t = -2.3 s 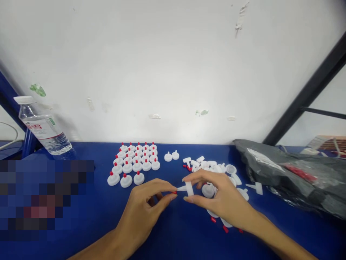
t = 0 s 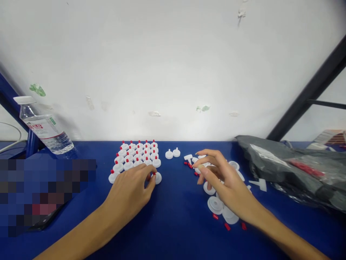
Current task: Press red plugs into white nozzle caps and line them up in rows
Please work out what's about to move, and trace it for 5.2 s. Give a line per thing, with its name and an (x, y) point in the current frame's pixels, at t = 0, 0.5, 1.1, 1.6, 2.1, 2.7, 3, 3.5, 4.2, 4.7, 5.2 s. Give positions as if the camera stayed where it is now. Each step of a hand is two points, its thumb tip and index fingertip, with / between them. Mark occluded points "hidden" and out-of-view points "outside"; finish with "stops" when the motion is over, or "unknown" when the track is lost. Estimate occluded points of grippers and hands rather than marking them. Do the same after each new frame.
white nozzle cap: (157, 178) (151, 175) (145, 172) stops
small red plug: (155, 173) (150, 170) (145, 167) stops
white nozzle cap: (177, 152) (177, 152) (177, 152) (177, 152) (177, 152) (177, 152) (177, 152) (174, 152) (200, 150) (205, 153) (188, 171)
small red plug: hidden hidden hidden hidden hidden hidden hidden hidden (186, 164) (179, 173) (175, 179)
left hand: (152, 176)/(155, 177) (161, 186)/(166, 184) (169, 199)/(176, 197) (176, 220)/(183, 189) (176, 218)/(183, 189) (176, 217)/(182, 188) (176, 218)/(183, 189) (175, 218)/(182, 189) (185, 163)/(183, 164) (175, 174)/(177, 176) (172, 180)/(176, 179)
right hand: (202, 167)/(197, 156) (201, 170)/(195, 159) (192, 191)/(196, 195) (183, 223)/(183, 218) (184, 221)/(182, 218) (188, 203)/(182, 196) (186, 159)/(182, 156) (170, 142)/(171, 145) (204, 137)/(204, 145) (196, 148)/(198, 158) (181, 178)/(190, 173)

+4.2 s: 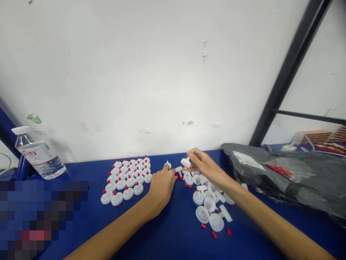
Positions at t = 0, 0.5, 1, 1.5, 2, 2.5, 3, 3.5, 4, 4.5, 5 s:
white nozzle cap: (186, 162) (191, 165) (176, 184) (171, 192) (171, 189) (171, 191) (169, 192) (159, 189) (151, 188) (148, 188) (148, 188)
small red plug: (176, 177) (169, 187) (165, 193) (162, 191) (164, 190) (162, 193) (161, 193) (154, 186) (149, 183) stops
left hand: (175, 176)/(174, 177) (165, 188)/(167, 190) (161, 195)/(165, 193) (159, 193)/(162, 191) (163, 193)/(165, 192) (159, 197)/(167, 192) (161, 195)/(167, 192) (155, 189)/(156, 190) (148, 187)/(149, 180) (162, 209)/(165, 202) (163, 209)/(166, 200)
right hand: (187, 151)/(188, 158) (180, 161)/(184, 171) (168, 191)/(177, 185) (165, 201)/(171, 195) (166, 203)/(167, 187) (164, 204)/(165, 187) (164, 195)/(169, 183) (174, 173)/(172, 163) (171, 181)/(166, 178) (170, 197)/(168, 200) (171, 198)/(168, 201)

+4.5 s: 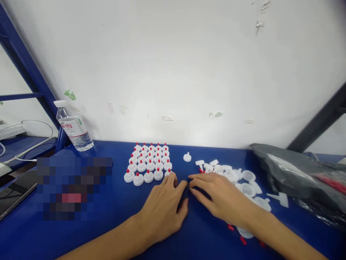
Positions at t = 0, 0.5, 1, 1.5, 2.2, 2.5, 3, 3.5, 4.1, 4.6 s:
white nozzle cap: (200, 163) (200, 163) (200, 163) (200, 163) (200, 163) (200, 163) (200, 163) (200, 163) (197, 166) (191, 175)
small red plug: hidden hidden hidden hidden (186, 163) (186, 163) hidden hidden (193, 182) (186, 182)
left hand: (184, 198)/(186, 192) (185, 199)/(187, 190) (186, 199)/(187, 182) (186, 199)/(187, 182) (186, 199)/(190, 185) (187, 199)/(189, 195) (186, 157)/(186, 156) (185, 155)/(185, 155) (183, 181)/(187, 179) (181, 183)/(187, 179)
right hand: (194, 189)/(190, 190) (195, 189)/(190, 192) (195, 190)/(192, 192) (194, 188)/(193, 191) (209, 172)/(197, 168) (209, 170)/(198, 168) (210, 164)/(211, 166) (207, 170)/(200, 162) (206, 168)/(200, 165) (198, 179)/(192, 177)

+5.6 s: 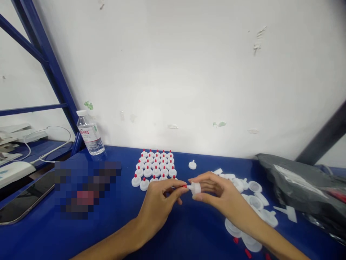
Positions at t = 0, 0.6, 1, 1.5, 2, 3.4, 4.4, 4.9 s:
white nozzle cap: (195, 188) (195, 193) (195, 196) (136, 192) (131, 194) stops
small red plug: (185, 186) (186, 191) (192, 192) (135, 186) (130, 187) stops
white nozzle cap: (192, 165) (192, 165) (192, 165) (192, 165) (192, 165) (192, 165) (207, 181) (203, 192)
left hand: (187, 188)/(189, 187) (186, 192)/(188, 193) (193, 196)/(196, 194) (138, 190)/(135, 184) (133, 190)/(132, 188) (183, 209)/(189, 211) (190, 203)/(194, 203) (192, 205)/(195, 204)
right hand: (194, 195)/(191, 183) (198, 199)/(197, 193) (193, 203)/(195, 186) (202, 200)/(196, 179) (200, 204)/(190, 188) (198, 161)/(197, 157) (202, 182)/(198, 185) (197, 197)/(199, 193)

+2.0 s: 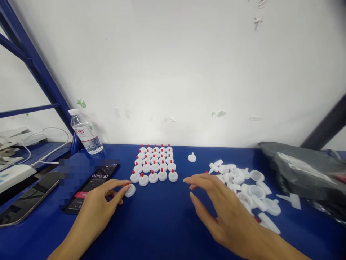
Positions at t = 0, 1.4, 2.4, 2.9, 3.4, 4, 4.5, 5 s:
white nozzle cap: (192, 157) (192, 157) (206, 174) (201, 185) (201, 191) (195, 182) (195, 189) (185, 179)
small red plug: hidden hidden hidden (187, 195) (190, 192) (184, 182) (186, 188) hidden
left hand: (131, 187)/(130, 184) (182, 203)/(188, 204) (189, 197)/(193, 197) (190, 198)/(194, 198) (191, 195)/(194, 192) (187, 184)/(188, 182) (183, 191)/(193, 193) (178, 181)/(182, 178)
right hand: (198, 198)/(186, 183) (197, 154)/(196, 149) (200, 175)/(197, 178) (195, 191)/(198, 186) (191, 203)/(197, 191) (190, 193)/(189, 176) (191, 200)/(189, 185) (194, 192)/(188, 174)

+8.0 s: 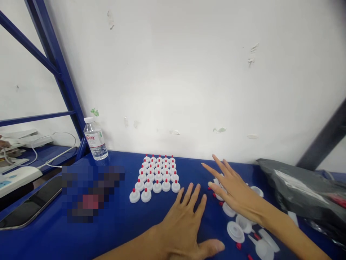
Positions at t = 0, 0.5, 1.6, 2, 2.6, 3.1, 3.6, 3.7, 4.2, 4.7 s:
white nozzle cap: hidden hidden (217, 183) (215, 178) (199, 193) (198, 198) (197, 200) (197, 201) (189, 196) (157, 199)
left hand: (219, 249)/(209, 197) (225, 259)/(212, 199) (213, 197)/(218, 199) (211, 204)/(209, 204) (189, 198)/(192, 199) (190, 200)/(194, 200) (188, 202)/(195, 204) (189, 201)/(195, 202) (181, 194)/(185, 197) (152, 192)/(156, 198)
right hand: (209, 186)/(204, 165) (212, 182)/(205, 166) (217, 183)/(212, 180) (214, 179)/(209, 177) (200, 201)/(195, 189) (197, 206)/(193, 193) (196, 205)/(191, 196) (196, 204)/(191, 195) (203, 185)/(195, 194) (206, 182)/(203, 199)

